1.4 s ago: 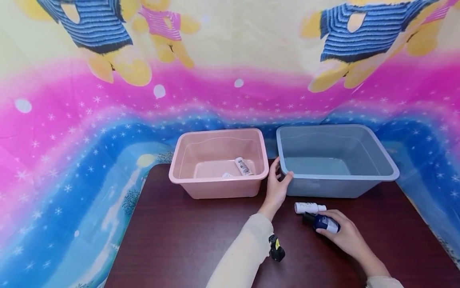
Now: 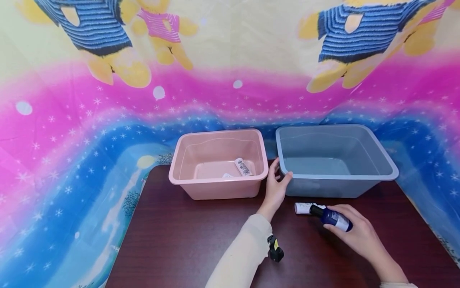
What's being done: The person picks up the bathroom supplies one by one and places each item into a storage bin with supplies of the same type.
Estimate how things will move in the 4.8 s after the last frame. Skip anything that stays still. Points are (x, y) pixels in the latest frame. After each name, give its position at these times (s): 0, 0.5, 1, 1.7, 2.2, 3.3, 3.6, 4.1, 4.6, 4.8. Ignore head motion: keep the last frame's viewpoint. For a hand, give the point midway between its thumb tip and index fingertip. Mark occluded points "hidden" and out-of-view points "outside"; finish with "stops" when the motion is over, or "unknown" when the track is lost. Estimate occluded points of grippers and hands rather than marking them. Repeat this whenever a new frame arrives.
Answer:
dark blue bottle with black cap: (332, 218) (333, 216) (334, 212) (338, 206) (340, 201) (339, 189) (338, 186) (339, 181) (339, 176) (336, 175)
right hand: (330, 217) (332, 216) (332, 212) (335, 206) (337, 202) (336, 189) (336, 186) (337, 182) (336, 177) (334, 176)

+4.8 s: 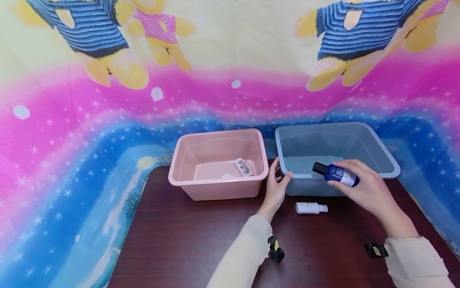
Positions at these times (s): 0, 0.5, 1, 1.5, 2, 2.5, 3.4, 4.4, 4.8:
dark blue bottle with black cap: (337, 174) (336, 169) (338, 166) (337, 162) (336, 162) (336, 158) (334, 157) stops
right hand: (335, 175) (334, 171) (336, 168) (336, 164) (335, 162) (334, 159) stops

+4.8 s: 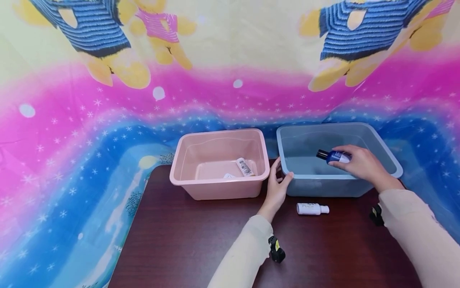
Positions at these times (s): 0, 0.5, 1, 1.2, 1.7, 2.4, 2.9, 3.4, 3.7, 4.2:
dark blue bottle with black cap: (334, 157) (333, 156) (332, 156) (332, 155) (331, 156) (332, 158) (317, 173) stops

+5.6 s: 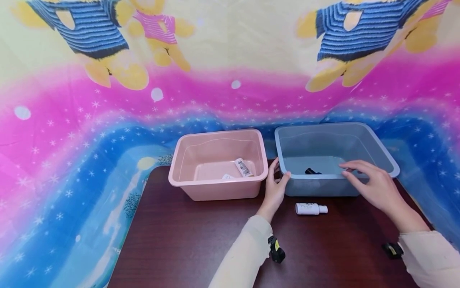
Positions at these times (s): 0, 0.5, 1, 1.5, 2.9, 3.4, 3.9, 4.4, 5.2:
right hand: (344, 172) (347, 178) (346, 187) (344, 192) (331, 200) (328, 201) (325, 201) (323, 201) (319, 202)

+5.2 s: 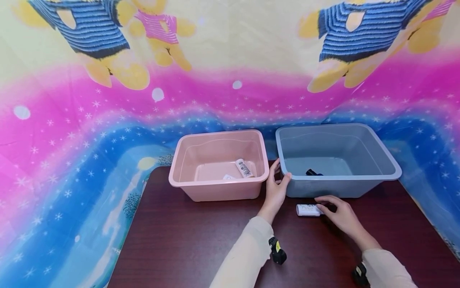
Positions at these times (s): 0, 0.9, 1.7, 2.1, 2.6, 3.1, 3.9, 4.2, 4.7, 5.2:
right hand: (320, 203) (315, 203) (312, 204) (310, 205) (309, 206) (308, 207) (308, 210) stops

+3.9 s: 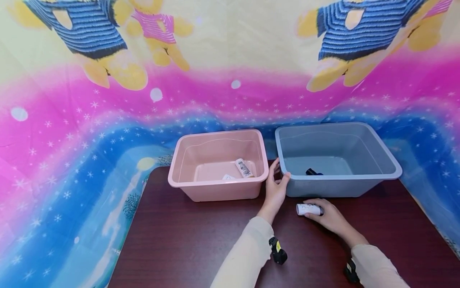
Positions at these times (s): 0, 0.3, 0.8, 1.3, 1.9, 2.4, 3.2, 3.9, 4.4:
small white bottle: (311, 210) (311, 209) (312, 209) (315, 210) (319, 213) (322, 213) (331, 213) (332, 211) (334, 209)
right hand: (308, 209) (308, 209) (310, 208) (312, 209) (316, 213) (319, 214) (328, 213) (330, 211) (332, 210)

